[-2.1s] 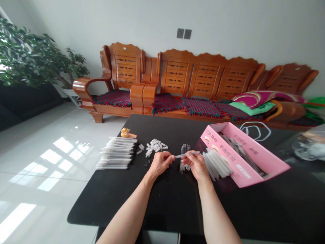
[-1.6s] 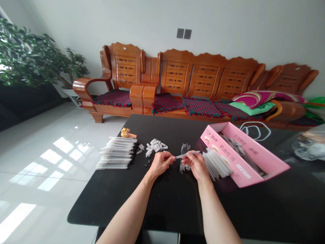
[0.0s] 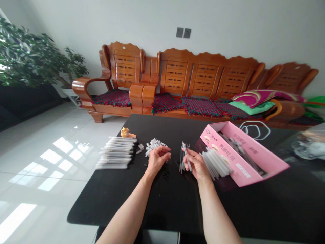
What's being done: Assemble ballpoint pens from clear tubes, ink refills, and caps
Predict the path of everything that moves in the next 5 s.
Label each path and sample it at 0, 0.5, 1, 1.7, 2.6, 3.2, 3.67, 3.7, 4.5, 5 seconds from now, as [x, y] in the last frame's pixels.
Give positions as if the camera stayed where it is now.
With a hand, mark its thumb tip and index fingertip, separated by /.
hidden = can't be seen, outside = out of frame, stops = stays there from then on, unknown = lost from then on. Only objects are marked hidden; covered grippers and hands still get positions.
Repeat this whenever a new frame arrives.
clear pen tube: [187, 157] [186, 159] [187, 158] [186, 158] [176, 157] [175, 157] [176, 157] [176, 157] [120, 139] hidden
left hand: [172, 154]/[170, 151] [167, 149]/[167, 150] [168, 154]/[168, 154] [167, 155]/[165, 157] [167, 148]/[166, 147] [170, 150]/[172, 150] [172, 152]/[175, 152] [172, 151]/[174, 151] [109, 136]/[109, 139] [147, 141]/[149, 138]
right hand: [187, 155]/[183, 150] [187, 157]/[183, 147] [187, 156]/[183, 148] [186, 156]/[182, 152] [181, 160]/[176, 156] [180, 159]/[177, 159] [183, 159]/[179, 160] [183, 158]/[179, 159] [191, 151]/[188, 151] [196, 151]/[193, 153]

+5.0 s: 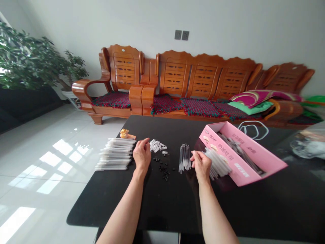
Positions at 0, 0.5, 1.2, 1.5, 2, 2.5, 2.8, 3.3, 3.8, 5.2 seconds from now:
clear pen tube: hidden [201, 160] [197, 152] [198, 152] [196, 152] [195, 152] [195, 152] [197, 151] [199, 151] [192, 153]
thin ink refill: hidden hidden hidden hidden [177, 155] [176, 155] [175, 154] [172, 150] [174, 152] hidden
left hand: [147, 142]/[148, 139] [150, 147]/[152, 145] [180, 165]/[183, 158] [186, 172]/[189, 165] [178, 166]/[175, 164] [176, 164]/[173, 164] [173, 161]/[172, 164] [164, 151]/[165, 154] [164, 152]/[165, 155] [168, 155]/[165, 155]
right hand: [195, 152]/[193, 154] [203, 167]/[207, 168] [198, 153]/[197, 154] [199, 153]/[199, 153] [196, 154]/[196, 153] [195, 153]/[195, 153] [195, 153]/[195, 153] [199, 151]/[199, 150] [201, 152]/[201, 151] [193, 153]/[192, 150]

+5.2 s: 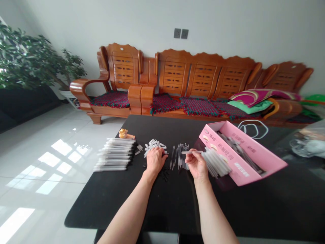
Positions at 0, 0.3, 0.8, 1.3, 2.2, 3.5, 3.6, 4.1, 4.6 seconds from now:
clear pen tube: [191, 152] [191, 152] [186, 152] stops
left hand: [167, 155]/[164, 155] [167, 153]/[166, 155] [173, 154]/[171, 154] [173, 155]/[171, 155] [171, 151]/[171, 152] [172, 154]/[170, 160] [173, 155]/[170, 159] stops
right hand: [193, 152]/[191, 150] [192, 152]/[191, 150] [186, 152]/[186, 151] stops

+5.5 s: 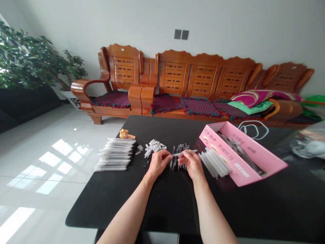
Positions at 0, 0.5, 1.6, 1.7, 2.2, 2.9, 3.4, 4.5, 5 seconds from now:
clear pen tube: [184, 153] [188, 153] [184, 156] [185, 156] [188, 153] [183, 155] [184, 156] [183, 155] [126, 139]
translucent white pen cap: hidden [165, 153] [167, 152] [167, 152] [168, 153] [171, 155] [174, 157] hidden hidden
left hand: [172, 155]/[171, 159] [144, 142]/[145, 141] [165, 153]/[167, 151] [166, 152]/[167, 150] [168, 151]/[167, 151] [172, 155]/[172, 153] [173, 157]/[173, 159] [176, 156]/[177, 156] [116, 139]/[116, 139]
right hand: [185, 152]/[184, 152] [188, 152]/[188, 152] [186, 152]/[186, 144] [186, 153]/[184, 147] [191, 150]/[184, 149] [184, 152]/[181, 152] [185, 153]/[181, 153] [186, 152]/[183, 153] [189, 151]/[185, 148]

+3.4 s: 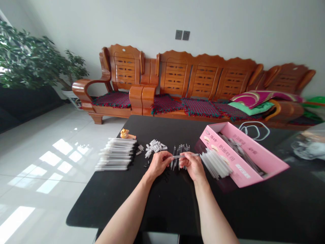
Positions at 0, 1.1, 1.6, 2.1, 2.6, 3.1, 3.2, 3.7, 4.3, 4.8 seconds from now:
clear pen tube: [185, 157] [183, 156] [127, 139] hidden hidden hidden hidden hidden hidden hidden
clear pen tube: hidden hidden hidden hidden hidden [200, 160] [199, 160] [187, 154] [187, 152] [197, 150]
left hand: [174, 157]/[173, 159] [177, 157]/[178, 157] [117, 139]/[117, 139] [106, 141]/[102, 139] [152, 147]/[153, 146] [147, 146]/[149, 145] [147, 146]/[150, 145] [171, 159]/[172, 160] [168, 160]/[168, 162] [166, 154]/[167, 156]
right hand: [185, 153]/[182, 154] [187, 153]/[184, 153] [190, 152]/[185, 149] [189, 152]/[185, 149] [194, 151]/[191, 150] [202, 161]/[203, 163] [201, 162]/[201, 163] [188, 150]/[189, 151] [187, 151]/[187, 149] [199, 150]/[198, 149]

